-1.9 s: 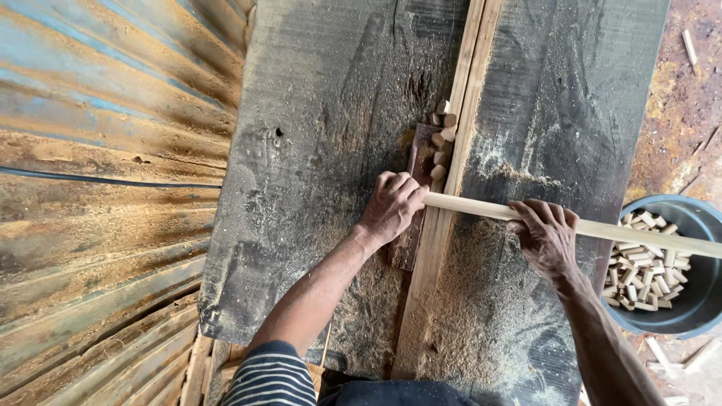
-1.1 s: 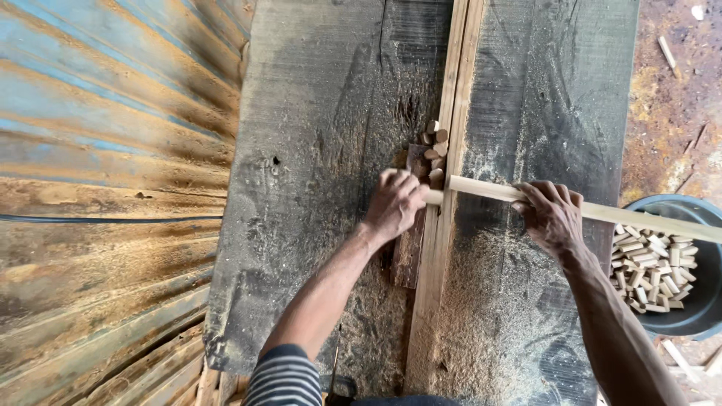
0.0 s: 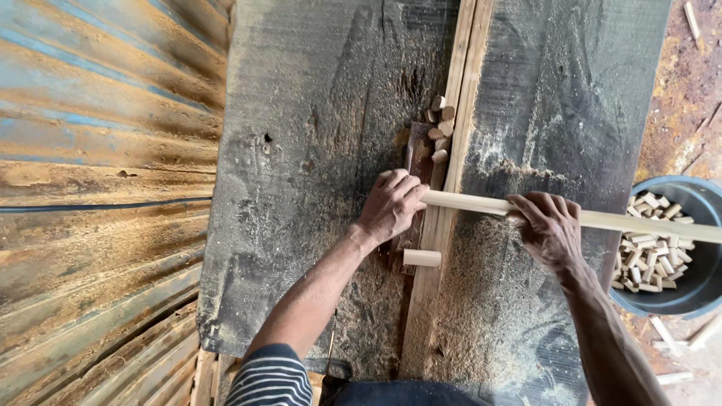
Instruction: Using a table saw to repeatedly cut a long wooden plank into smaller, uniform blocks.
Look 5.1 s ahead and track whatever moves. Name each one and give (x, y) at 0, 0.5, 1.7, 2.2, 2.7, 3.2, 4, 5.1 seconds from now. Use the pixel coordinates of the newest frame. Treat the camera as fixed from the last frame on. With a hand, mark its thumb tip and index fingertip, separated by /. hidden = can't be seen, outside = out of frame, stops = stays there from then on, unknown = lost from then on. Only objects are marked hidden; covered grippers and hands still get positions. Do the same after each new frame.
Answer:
long pale wooden plank: (573, 217) (602, 196) (575, 225) (585, 194) (580, 235) (575, 225) (598, 210) (578, 199)
small wooden block: hidden (448, 181) (430, 278) stops
small wooden block: hidden hidden hidden hidden hidden hidden (432, 197) (423, 287)
left hand: (425, 206)/(423, 192) (427, 179)/(431, 168) (419, 210)/(421, 200) (422, 181)/(428, 172) (421, 257)/(423, 245) (423, 212)/(423, 200) (427, 206)/(426, 197) (432, 190)/(431, 176)
right hand: (513, 218)/(510, 200) (523, 193)/(523, 174) (506, 226)/(504, 206) (522, 199)/(522, 179) (501, 231)/(500, 210) (492, 226)/(489, 200) (521, 209)/(515, 189) (507, 201)/(506, 183)

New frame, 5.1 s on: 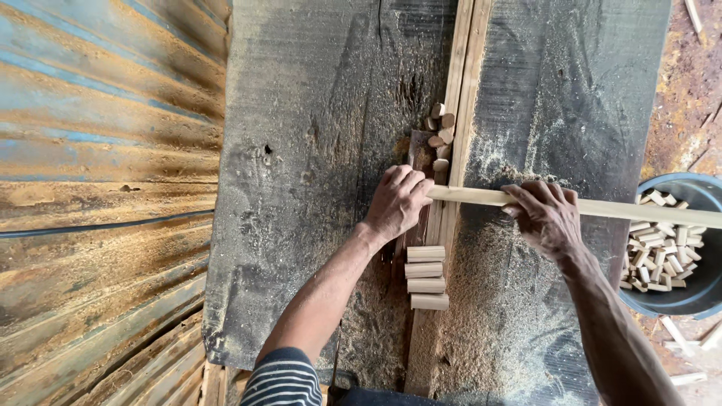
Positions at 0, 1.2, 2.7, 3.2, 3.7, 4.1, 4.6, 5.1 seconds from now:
long pale wooden plank: (578, 206) (579, 235) (579, 231) (607, 203) (576, 241) (579, 231) (608, 201) (577, 239)
small wooden block: hidden hidden hidden (435, 189) (414, 277) stops
small wooden block: hidden hidden hidden hidden hidden hidden (436, 179) (421, 255)
left hand: (429, 198)/(428, 184) (424, 224)/(420, 210) (427, 219)/(423, 203) (428, 189)/(426, 174) (430, 239)/(430, 219) (426, 218)/(425, 203) (432, 189)/(430, 174) (426, 245)/(419, 233)
right hand: (506, 208)/(505, 190) (502, 234)/(500, 213) (504, 229)/(500, 208) (510, 197)/(510, 178) (466, 229)/(467, 210) (502, 230)/(504, 209) (511, 198)/(514, 177) (476, 233)/(475, 214)

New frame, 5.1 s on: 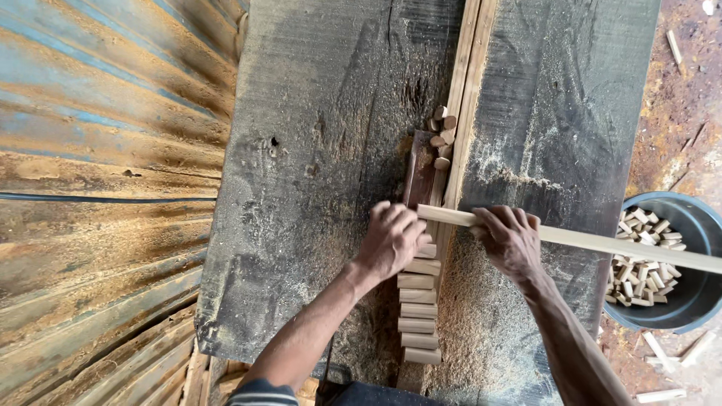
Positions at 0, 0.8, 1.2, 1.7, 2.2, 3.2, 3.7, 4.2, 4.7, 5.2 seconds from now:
long pale wooden plank: (571, 238) (580, 205) (579, 241) (571, 231) (579, 208) (572, 231) (580, 212) (596, 234) (561, 235) (574, 221)
small wooden block: hidden hidden (405, 227) (386, 234) (369, 241) stops
small wooden block: hidden hidden hidden hidden hidden hidden hidden (433, 207) (366, 280) (366, 280)
left hand: (428, 239)/(421, 229) (429, 190)/(425, 176) (401, 235)/(397, 223) (420, 216)/(422, 198) (426, 194)/(424, 182) (421, 215)/(421, 200) (426, 195)/(423, 184) (425, 214)/(422, 204) (414, 226)/(416, 207) (424, 206)/(422, 192)
right hand: (475, 232)/(475, 213) (497, 202)/(497, 184) (486, 233)/(492, 215) (459, 223)/(462, 203) (497, 208)/(499, 189) (465, 225)/(466, 203) (496, 208)/(498, 191) (497, 220)/(501, 202) (455, 226)/(466, 208) (494, 217)/(494, 199)

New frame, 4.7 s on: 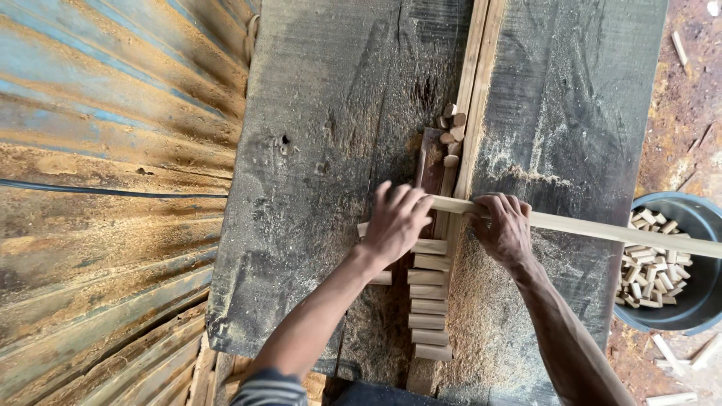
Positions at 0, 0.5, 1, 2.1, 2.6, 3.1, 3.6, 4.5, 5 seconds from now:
long pale wooden plank: (575, 226) (588, 212) (610, 215) (587, 209) (618, 224) (579, 226) (590, 217) (580, 234) (590, 227)
small wooden block: hidden hidden (448, 184) (387, 258) stops
small wooden block: hidden hidden hidden hidden (447, 189) (416, 219) (383, 250) stops
left hand: (427, 218)/(429, 199) (436, 199)/(435, 185) (439, 191)/(437, 183) (436, 195)/(435, 182) (440, 193)/(437, 186) (421, 223)/(420, 204) (433, 203)/(433, 188) (377, 223)/(372, 204) (431, 212)/(432, 196)
right hand: (467, 219)/(478, 201) (506, 210)/(506, 192) (512, 202)/(514, 185) (504, 209)/(506, 189) (512, 204)/(518, 186) (468, 216)/(474, 199) (503, 214)/(505, 196) (471, 222)/(475, 205) (499, 224)/(499, 204)

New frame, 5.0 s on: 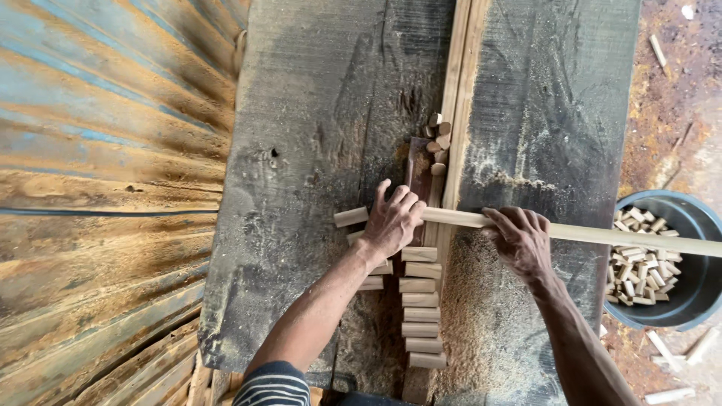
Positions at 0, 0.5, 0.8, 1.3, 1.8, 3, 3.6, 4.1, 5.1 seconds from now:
long pale wooden plank: (571, 232) (591, 211) (586, 244) (567, 237) (571, 214) (571, 233) (593, 210) (561, 241) (596, 210)
left hand: (418, 222)/(417, 207) (423, 195)/(421, 184) (408, 234)/(406, 225) (419, 222)/(418, 210) (425, 204)/(421, 193) (417, 222)/(418, 205) (423, 192)/(420, 184) (376, 243)/(370, 221) (424, 196)/(419, 185)
right hand: (485, 232)/(484, 212) (488, 204)/(490, 186) (485, 233)/(493, 215) (451, 228)/(456, 210) (489, 216)/(490, 197) (460, 228)/(464, 206) (487, 199)/(490, 182) (453, 232)/(456, 214) (491, 205)/(491, 184)

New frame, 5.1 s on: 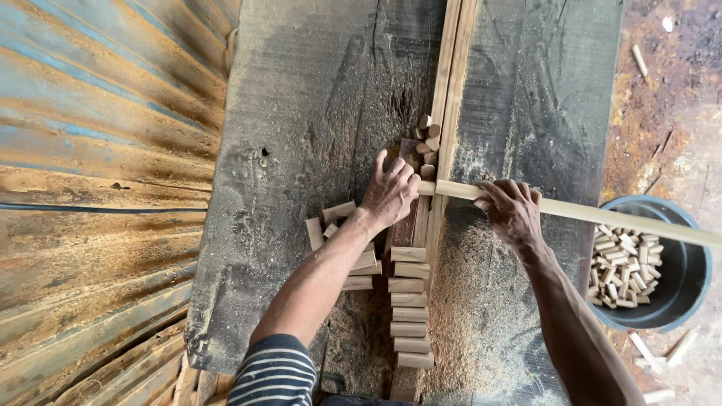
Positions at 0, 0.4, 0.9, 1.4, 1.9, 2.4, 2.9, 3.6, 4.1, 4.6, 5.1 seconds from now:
long pale wooden plank: (580, 211) (562, 247) (557, 235) (562, 210) (565, 242) (556, 231) (561, 209) (561, 256) (560, 242) (560, 220) (575, 256)
small wooden block: (424, 187) (368, 248) hidden hidden hidden hidden hidden hidden hidden hidden hidden
left hand: (414, 196)/(410, 185) (366, 253)/(362, 243) (404, 221)/(404, 210) (412, 199)/(410, 188) (383, 249)/(380, 239) (407, 218)/(408, 205) (409, 197)/(410, 188) (361, 263)/(359, 253) (409, 221)/(408, 209) (413, 206)/(410, 195) (403, 230)/(399, 221)
right hand: (480, 205)/(480, 185) (461, 233)/(466, 216) (453, 230)/(454, 208) (477, 208)/(476, 189) (468, 233)/(475, 216) (448, 226)/(448, 206) (477, 207)/(477, 189) (469, 241)/(476, 223) (458, 231)/(460, 210) (480, 216)/(481, 198) (480, 240)/(490, 221)

